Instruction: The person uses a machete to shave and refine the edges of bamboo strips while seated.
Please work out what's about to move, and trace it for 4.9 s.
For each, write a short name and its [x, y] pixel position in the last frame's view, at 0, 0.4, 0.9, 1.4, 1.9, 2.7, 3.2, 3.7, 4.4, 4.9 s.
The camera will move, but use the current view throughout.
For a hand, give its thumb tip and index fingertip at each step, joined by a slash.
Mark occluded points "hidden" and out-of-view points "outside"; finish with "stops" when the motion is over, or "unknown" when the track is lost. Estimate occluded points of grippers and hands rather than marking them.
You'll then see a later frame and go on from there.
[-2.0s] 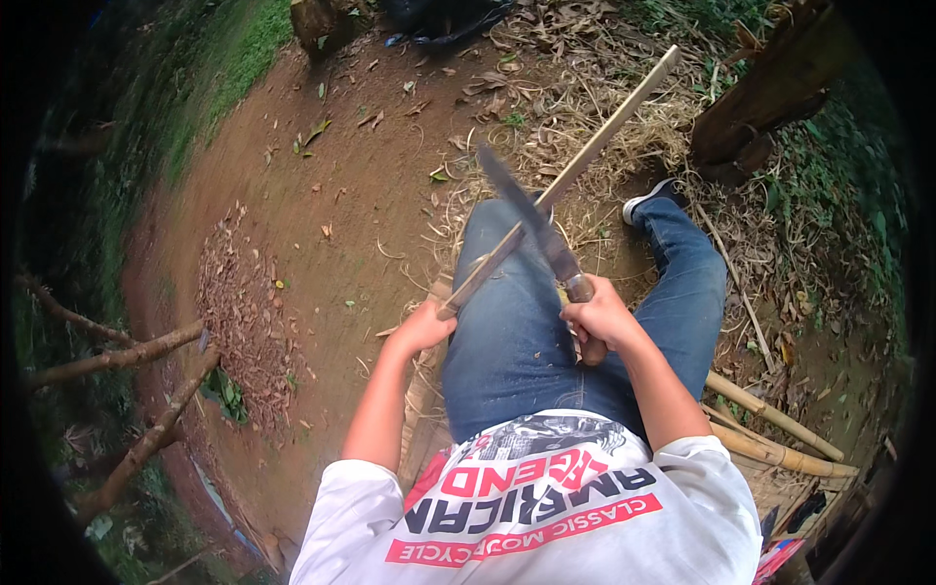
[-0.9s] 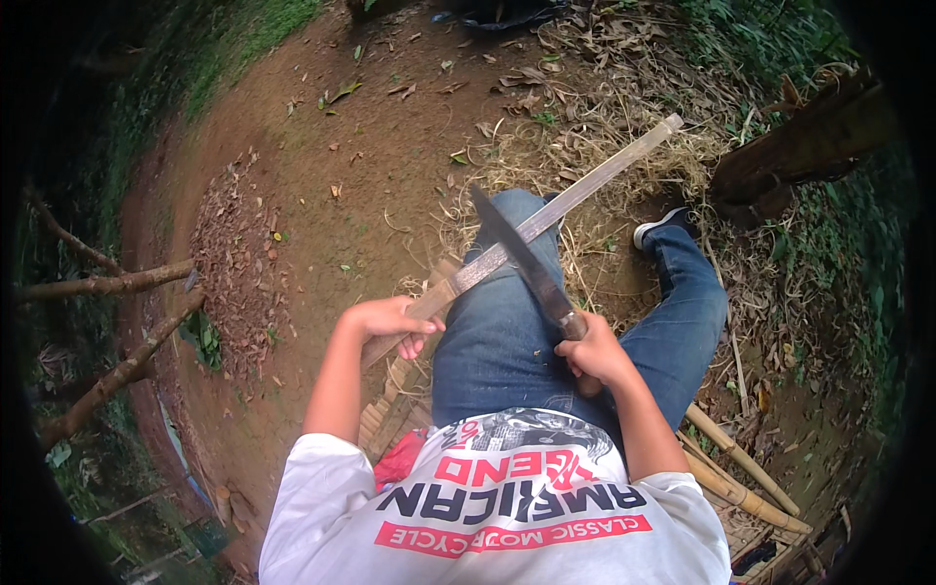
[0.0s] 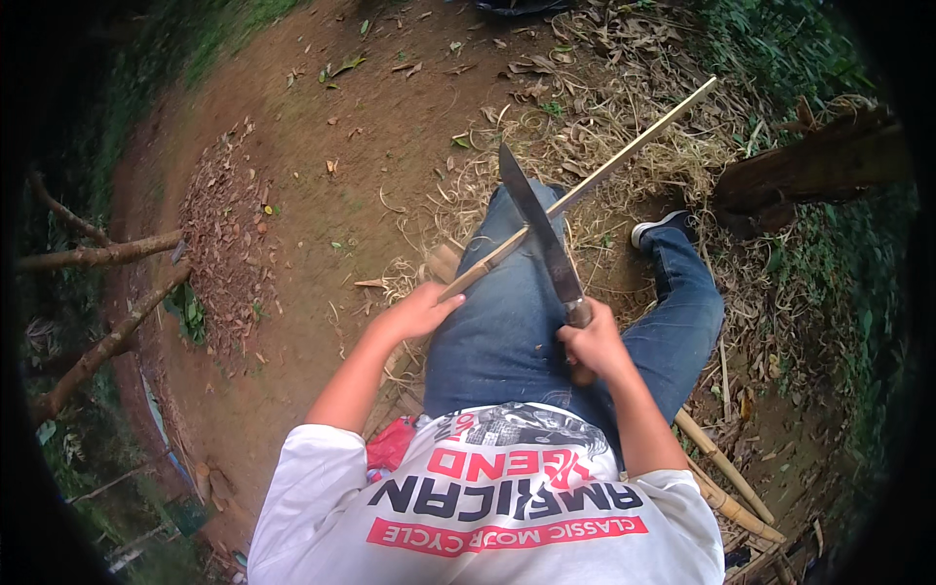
machete with wooden handle: [550, 249] [539, 254] [570, 227] [526, 264] [518, 278] [517, 287] [634, 265] [692, 294] [715, 298] [725, 294]
long flat bamboo strip: [553, 212] [553, 210] [553, 208] [552, 211] [550, 210] [549, 202] [542, 100] [482, 126] [494, 279] [510, 277]
left hand: [463, 300]/[452, 307] [464, 299]/[451, 308] [469, 296]/[457, 308] [471, 298]/[462, 310] [472, 299]/[460, 310] [471, 297]/[465, 305] [481, 253]/[474, 285] [589, 245]/[600, 249] [522, 338]/[527, 322] [416, 268]/[412, 247]
right hand: [564, 328]/[570, 313] [561, 332]/[563, 317] [569, 316]/[569, 301] [556, 336]/[557, 317] [553, 352]/[550, 327] [551, 357]/[553, 336] [606, 335]/[615, 328] [647, 356]/[642, 353] [663, 342]/[678, 341] [678, 323]/[691, 327]

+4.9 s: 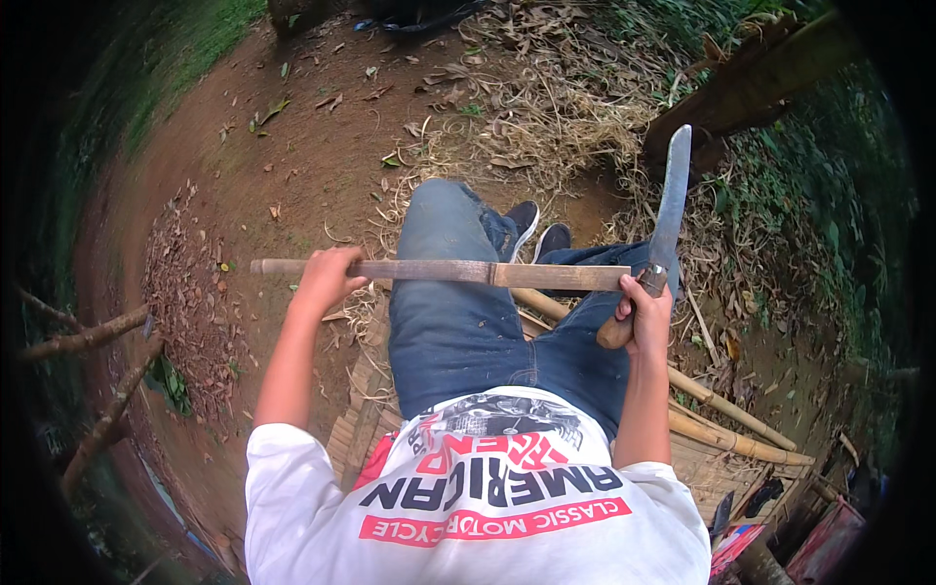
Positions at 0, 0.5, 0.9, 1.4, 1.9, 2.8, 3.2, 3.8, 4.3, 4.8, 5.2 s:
machete with wooden handle: [665, 237] [672, 237] [700, 235] [715, 235] [505, 229] [440, 277] [484, 239] [435, 250] [528, 176] [569, 159] [509, 197]
long flat bamboo strip: [450, 271] [451, 306] [467, 295] [473, 285] [496, 243] [482, 247] [483, 243] [480, 237] [498, 235] [505, 227] [492, 227]
left hand: [365, 284]/[357, 265] [374, 335]/[367, 321] [371, 325]/[363, 309] [368, 331]/[344, 325] [428, 351]/[409, 346] [432, 325]/[420, 346] [430, 326]/[418, 347] [425, 324]/[414, 346] [431, 321]/[418, 340] [430, 318]/[417, 337] [420, 323]/[411, 342]
right hand: [625, 276]/[640, 278] [637, 265]/[650, 268] [666, 255]/[675, 262] [683, 245]/[687, 250] [531, 301]/[546, 299] [486, 298]/[526, 291] [534, 261]/[571, 259] [477, 276]/[515, 274] [546, 222]/[579, 237] [586, 198]/[616, 214] [555, 218]/[587, 220]

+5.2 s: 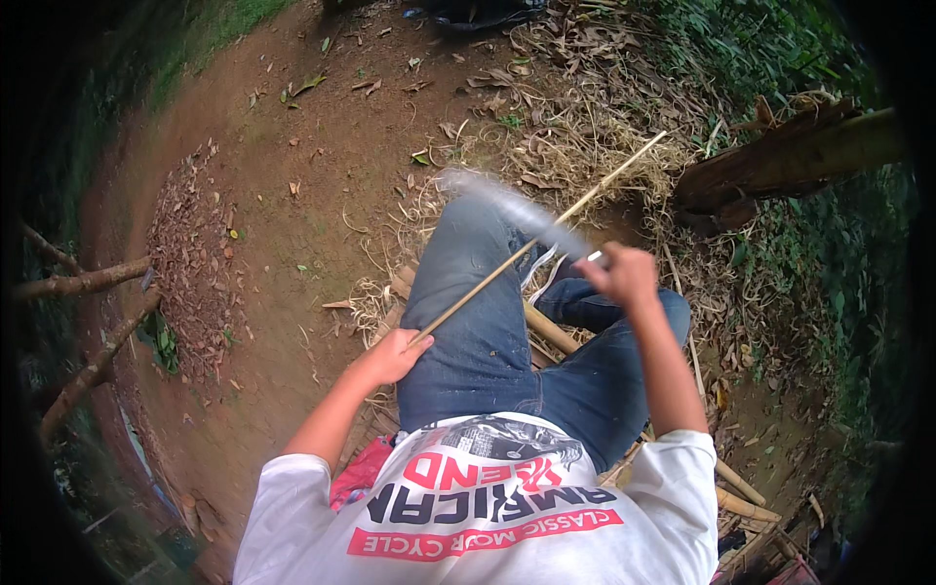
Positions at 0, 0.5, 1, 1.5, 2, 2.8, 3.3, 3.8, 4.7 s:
machete with wooden handle: [541, 227] [533, 221] [500, 275] [523, 260] [420, 303] [649, 198] [438, 292] [673, 188] [617, 245]
long flat bamboo strip: [519, 254] [515, 258] [508, 251] [496, 248] [498, 252] [498, 253] [504, 247] [513, 239] [327, 170]
left hand: [433, 339]/[420, 355] [435, 337]/[421, 352] [421, 350]/[403, 344] [419, 342]/[409, 337] [426, 333]/[420, 355] [430, 337]/[422, 351] [431, 334]/[429, 342] [433, 328]/[426, 344] [415, 159]/[435, 171]
right hand: [584, 257]/[613, 263] [553, 274]/[574, 287] [523, 330]/[539, 347] [536, 324]/[546, 350] [461, 341]/[496, 341] [650, 237]/[664, 258] [479, 327]/[515, 326] [673, 238]/[674, 270] [568, 325]/[567, 348]

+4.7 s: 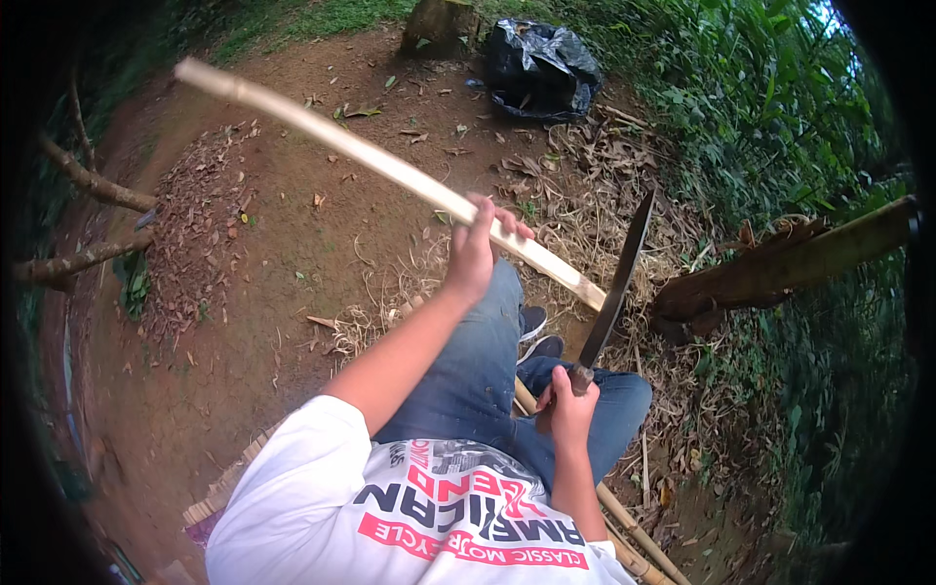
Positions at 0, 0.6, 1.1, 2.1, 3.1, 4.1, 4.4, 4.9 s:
machete with wooden handle: [608, 310] [645, 341] [661, 356] [464, 347] [487, 330] [545, 299] [512, 314] [484, 315]
long flat bamboo strip: [417, 181] [454, 333] [498, 371] [484, 354] [478, 351] [484, 346] stops
left hand: [488, 200]/[495, 215] [538, 336]/[547, 321] [488, 393]/[485, 355] [419, 372]/[396, 383] [422, 374]/[398, 389] [434, 374]/[400, 385] stops
right hand: [557, 366]/[551, 387] [580, 346]/[583, 346] [601, 358]/[603, 368] [490, 395]/[510, 392] [517, 362]/[543, 371] [552, 345]/[571, 363] [542, 349]/[566, 357] [510, 354]/[536, 363]

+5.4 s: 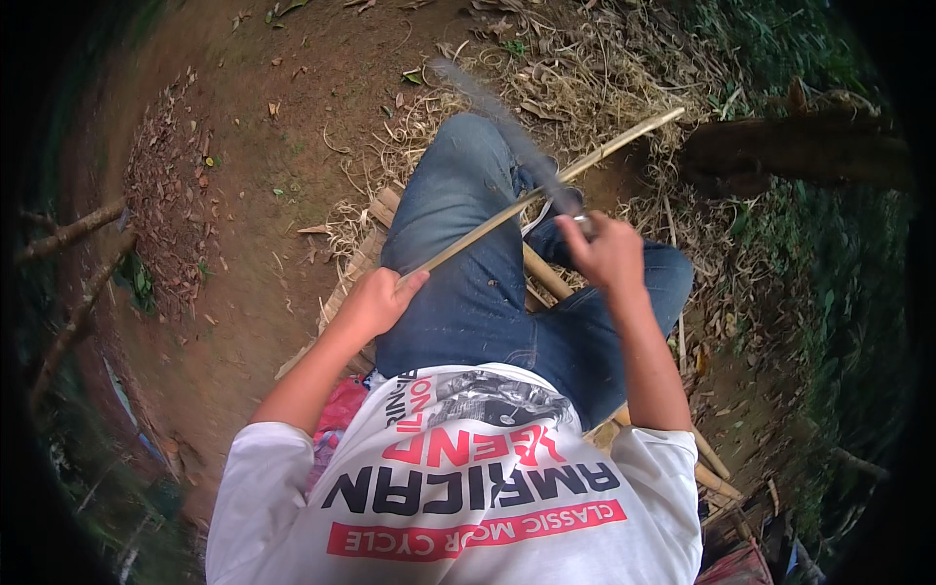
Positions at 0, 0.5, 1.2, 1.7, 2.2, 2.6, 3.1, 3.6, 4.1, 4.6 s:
machete with wooden handle: [534, 161] [602, 149] [626, 139] [641, 135] [488, 194] [661, 132] [623, 138] [652, 129] [696, 136] [590, 158]
long flat bamboo strip: [480, 231] [481, 233] [488, 228] [493, 225] [490, 221] [498, 223] [492, 224] [501, 216] [499, 218] [504, 209]
right hand: [554, 223]/[585, 236] [616, 200]/[640, 222] [627, 192]/[649, 218] [646, 189]/[670, 212] [546, 232]/[590, 231] [661, 190]/[678, 215] [648, 197]/[680, 216] [643, 194]/[649, 228] [706, 189]/[727, 217] [614, 214]/[641, 240]

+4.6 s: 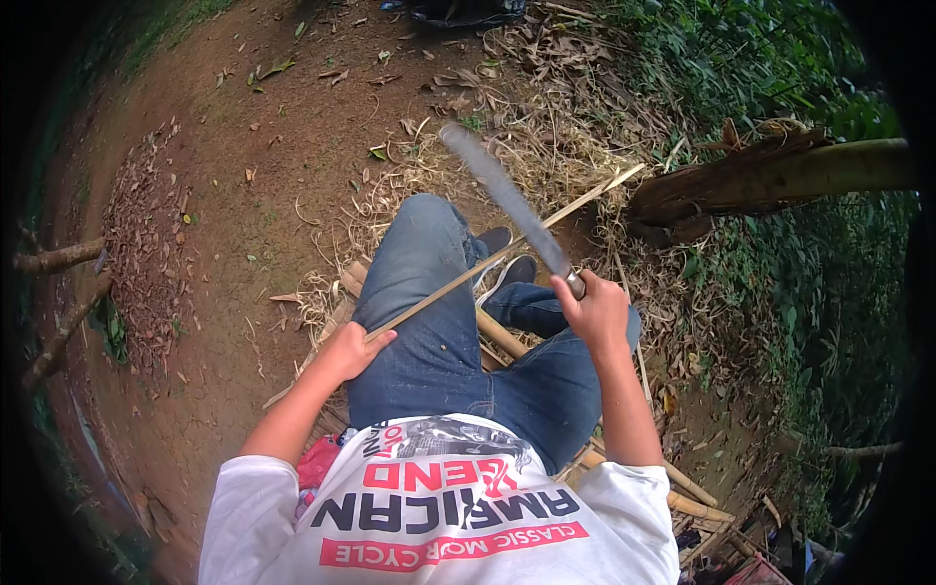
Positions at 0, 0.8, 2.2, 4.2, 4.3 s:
machete with wooden handle: [534, 230] [586, 281] [431, 305] [423, 298] [419, 295]
long flat bamboo strip: [461, 279] [461, 291] [446, 296] [443, 289] [443, 286]
right hand: [556, 277]/[583, 298] [582, 308]/[558, 334] [474, 338]/[512, 329] [463, 328]/[499, 321] [460, 325]/[496, 320]

